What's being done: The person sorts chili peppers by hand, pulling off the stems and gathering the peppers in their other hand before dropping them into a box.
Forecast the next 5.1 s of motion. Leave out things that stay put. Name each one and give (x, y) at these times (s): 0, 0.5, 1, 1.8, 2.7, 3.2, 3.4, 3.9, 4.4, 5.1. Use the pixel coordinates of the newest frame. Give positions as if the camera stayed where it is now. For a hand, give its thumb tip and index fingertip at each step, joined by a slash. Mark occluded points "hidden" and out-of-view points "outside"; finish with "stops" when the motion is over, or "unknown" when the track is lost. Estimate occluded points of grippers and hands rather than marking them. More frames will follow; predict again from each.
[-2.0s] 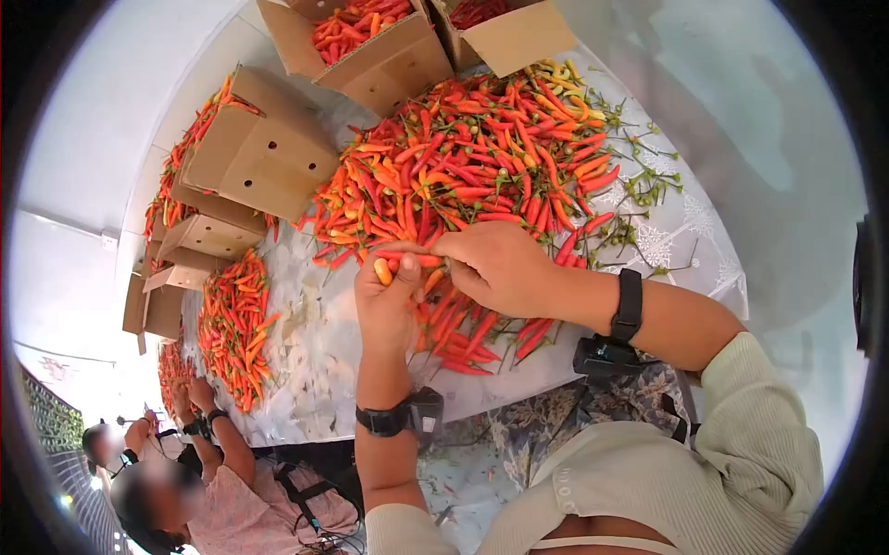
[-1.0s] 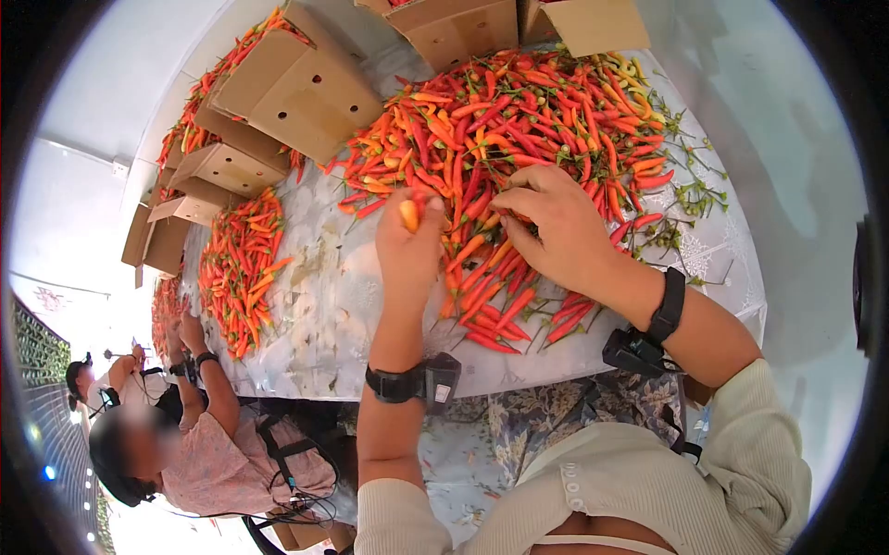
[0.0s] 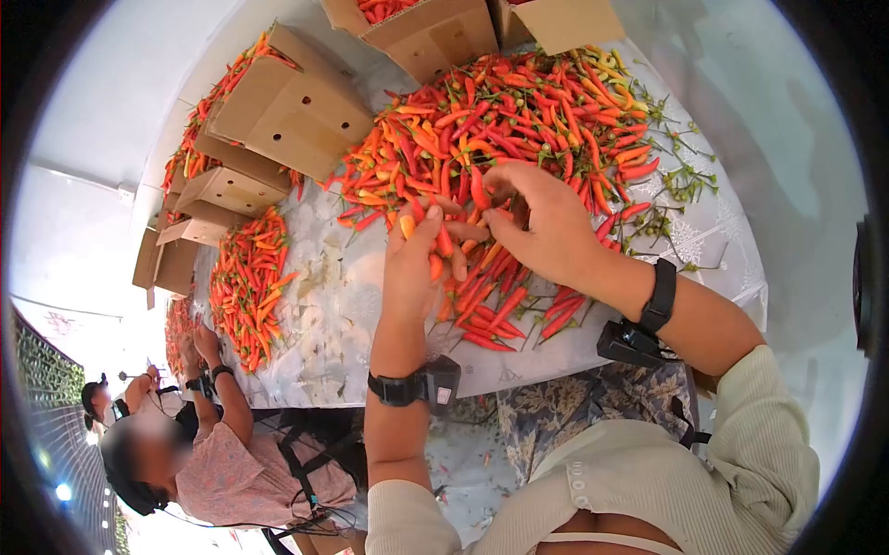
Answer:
bunch of chili peppers: (421, 229) (416, 230) (413, 227) (414, 230) (389, 227) (385, 228) (423, 233) (429, 235) (437, 239) (421, 228)
red-orange chili pepper: (479, 189) (458, 225) (456, 214) (449, 215) hidden hidden hidden hidden hidden hidden
red-orange chili pepper: hidden hidden hidden hidden hidden (459, 202) (449, 218) (441, 219) (444, 222) (441, 228)
left hand: (431, 204)/(451, 202) (413, 201)/(432, 193) (431, 205)/(442, 202) (436, 209)/(435, 199) (399, 208)/(401, 207) (403, 212)/(400, 206) (452, 219)/(443, 202) (461, 220)/(449, 215) (462, 219)/(448, 220) (436, 219)/(447, 215)
right hand: (490, 214)/(494, 189) (469, 258)/(472, 233) (478, 225)/(481, 213) (485, 223)/(485, 218) (492, 243)/(483, 228) (490, 212)/(494, 205) (480, 228)/(478, 219) (481, 236)/(482, 228) (482, 235)/(498, 233) (482, 240)/(469, 231)

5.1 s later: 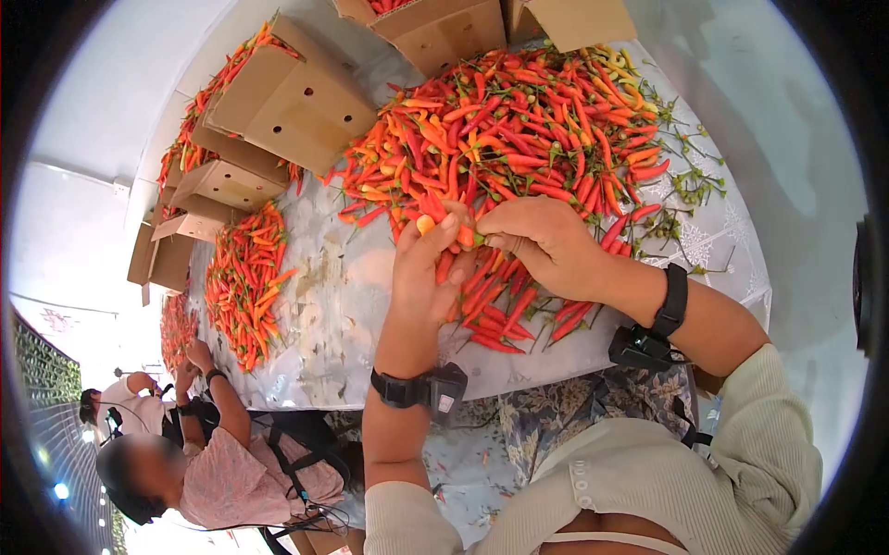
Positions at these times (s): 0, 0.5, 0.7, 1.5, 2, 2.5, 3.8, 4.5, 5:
bunch of chili peppers: (432, 226) (432, 227) (455, 229) (432, 222) (430, 223) (421, 229) (417, 220) (429, 230) (438, 228)
left hand: (447, 217)/(459, 213) (456, 218)/(455, 213) (470, 209)/(451, 208) (455, 216)/(446, 202) (458, 212)/(458, 209) (455, 211)/(448, 199) (428, 207)/(402, 199) (441, 212)/(447, 208) (456, 216)/(467, 215)
right hand: (495, 240)/(482, 230) (493, 252)/(501, 248) (496, 258)/(508, 255) (530, 186)/(520, 174) (522, 191)/(517, 174) (500, 221)/(499, 208) (500, 242)/(504, 244) (526, 182)/(536, 170) (521, 178)/(516, 150)

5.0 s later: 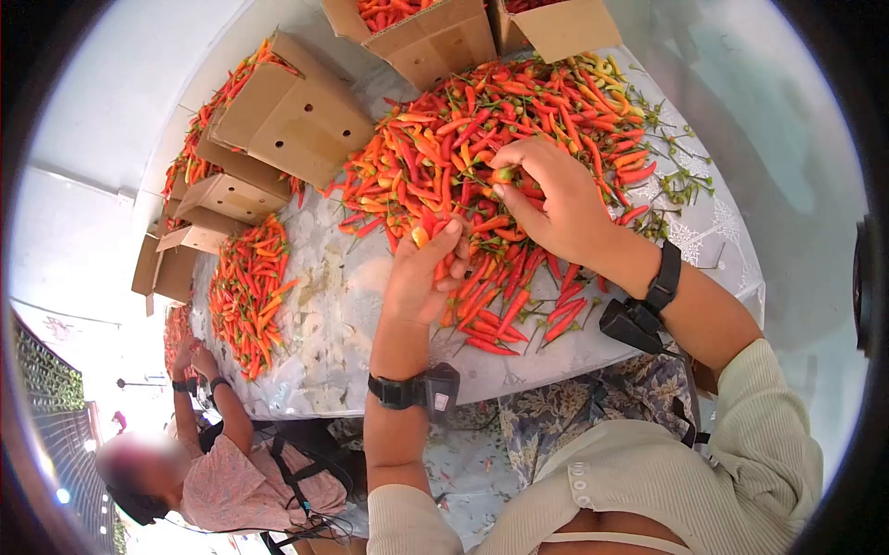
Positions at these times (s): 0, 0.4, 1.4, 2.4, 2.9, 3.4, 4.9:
bunch of chili peppers: (432, 236) (425, 233) (408, 233) (425, 236) (415, 232) stops
orange chili pepper: (501, 175) (458, 221) hidden hidden hidden hidden hidden
left hand: (448, 223)/(459, 222) (449, 225)/(453, 223) (430, 209)/(417, 207) (446, 223)/(448, 214) (442, 219)/(441, 208) (453, 224)/(447, 213) (440, 220)/(443, 213)
right hand: (507, 186)/(501, 159) (480, 243)/(473, 221) (482, 257)/(504, 259) (511, 182)/(492, 174) (483, 225)/(479, 214) (476, 234)/(480, 232) (523, 154)/(524, 136)

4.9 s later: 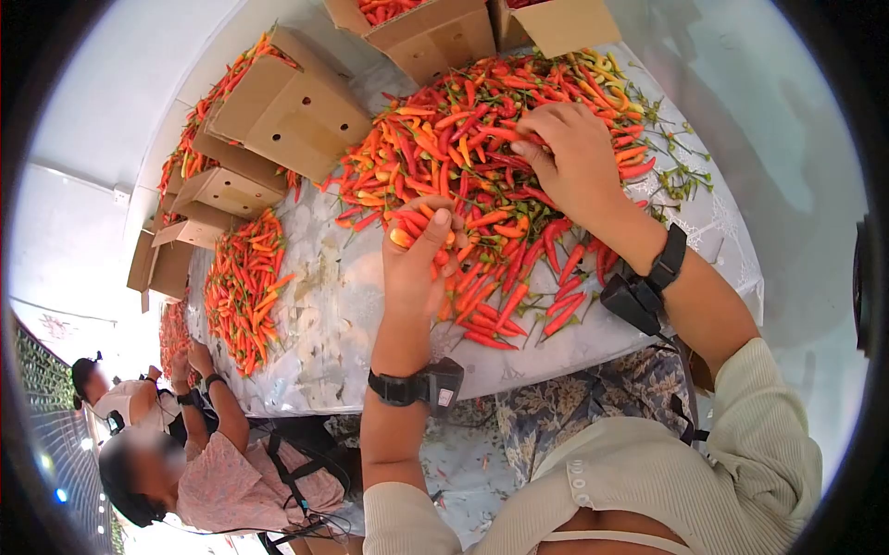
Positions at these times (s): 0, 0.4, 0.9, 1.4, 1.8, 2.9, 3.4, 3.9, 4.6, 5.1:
bunch of chili peppers: (415, 230) (416, 235) (418, 233) (432, 241) (370, 234) (407, 228) (410, 230) (389, 231) (389, 231) (423, 225)
red-orange chili pepper: (501, 135) (448, 212) (435, 210) (438, 217) hidden hidden hidden hidden hidden hidden
orange chili pepper: hidden hidden hidden hidden hidden (436, 194) (424, 209) (389, 206) hidden hidden
left hand: (439, 211)/(442, 205) (455, 217)/(445, 200) (455, 214)/(447, 210) (463, 214)/(440, 209) (366, 205)/(371, 203) (428, 205)/(428, 195) (455, 206)/(442, 198) (412, 203)/(397, 204) (408, 208)/(402, 204) (459, 215)/(450, 211)
right hand: (523, 146)/(524, 128) (473, 224)/(472, 215) (476, 239)/(489, 237) (475, 235)/(492, 245) (487, 211)/(495, 207) (489, 201)/(484, 192) (480, 214)/(481, 205) (487, 237)/(492, 230) (493, 258)/(505, 248) (481, 232)/(492, 223)

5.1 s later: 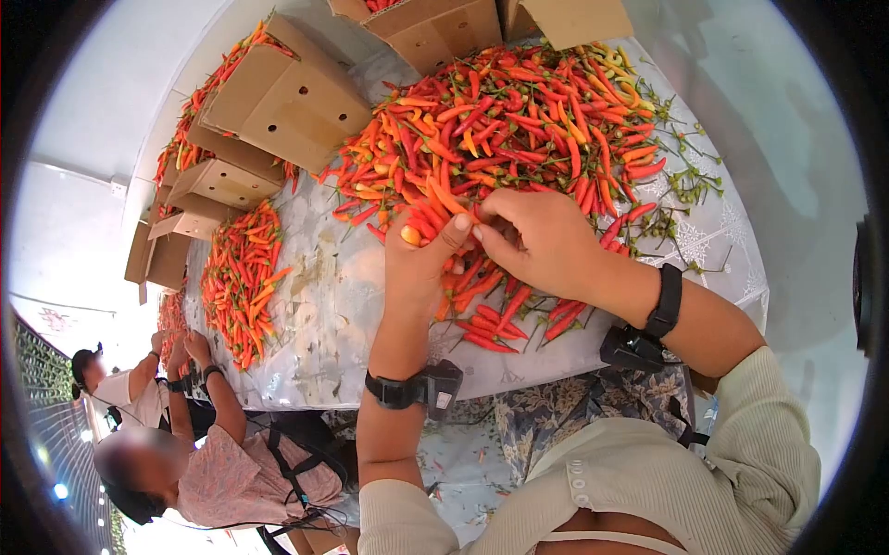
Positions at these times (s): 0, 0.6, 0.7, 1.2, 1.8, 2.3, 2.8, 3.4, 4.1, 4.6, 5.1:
bunch of chili peppers: (422, 223) (415, 227) (417, 225) (430, 236) (440, 234) (343, 238) (404, 237) (417, 225) (412, 231) (403, 232) (423, 237)
orange chili pepper: hidden hidden hidden hidden hidden hidden hidden (445, 206) (440, 212) (435, 217) (455, 222)
left hand: (461, 214)/(452, 209) (459, 216)/(445, 205) (461, 215)/(447, 207) (468, 218)/(441, 211) (469, 221)/(439, 211) (347, 212)/(348, 203) (398, 209)/(409, 197) (456, 210)/(445, 194) (438, 216)/(439, 203) (439, 220)/(437, 204) (468, 228)/(451, 211)
right hand: (484, 233)/(495, 223) (481, 237)/(485, 229) (481, 237)/(487, 231) (484, 236)/(492, 234) (490, 234)/(498, 233) (506, 193)/(511, 185) (503, 197)/(499, 176) (485, 206)/(485, 192) (480, 239)/(485, 227) (478, 229)/(476, 221) (494, 229)/(496, 229)

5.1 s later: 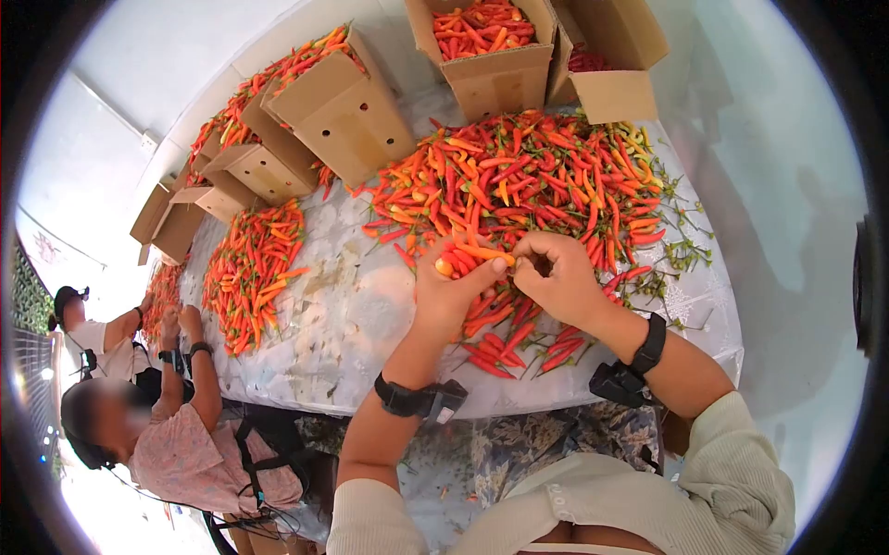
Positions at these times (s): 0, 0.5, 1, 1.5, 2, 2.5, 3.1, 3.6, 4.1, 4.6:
bunch of chili peppers: (457, 261) (449, 260) (457, 255) (459, 252) (449, 252) (450, 255) (454, 257) (418, 250) (440, 246) (449, 244)
orange chili pepper: (486, 254) (464, 253) hidden hidden hidden hidden hidden hidden hidden hidden
orange chili pepper: hidden hidden hidden (510, 225) (482, 246) (486, 248) (484, 256) hidden hidden hidden
left hand: (498, 260)/(485, 244) (459, 253)/(469, 241) (486, 263)/(483, 241) (488, 254)/(482, 243) (483, 248)/(478, 238) (487, 255)/(479, 239) (477, 258)/(480, 245) (424, 237)/(426, 221) (467, 247)/(445, 238) (480, 252)/(469, 246)
right hand: (517, 266)/(518, 266) (525, 265)/(523, 253) (533, 231)/(540, 216) (538, 221)/(538, 214) (505, 267)/(506, 250) (513, 265)/(512, 253) (516, 275)/(514, 265) (535, 234)/(539, 224) (519, 277)/(531, 270) (507, 282)/(524, 266)

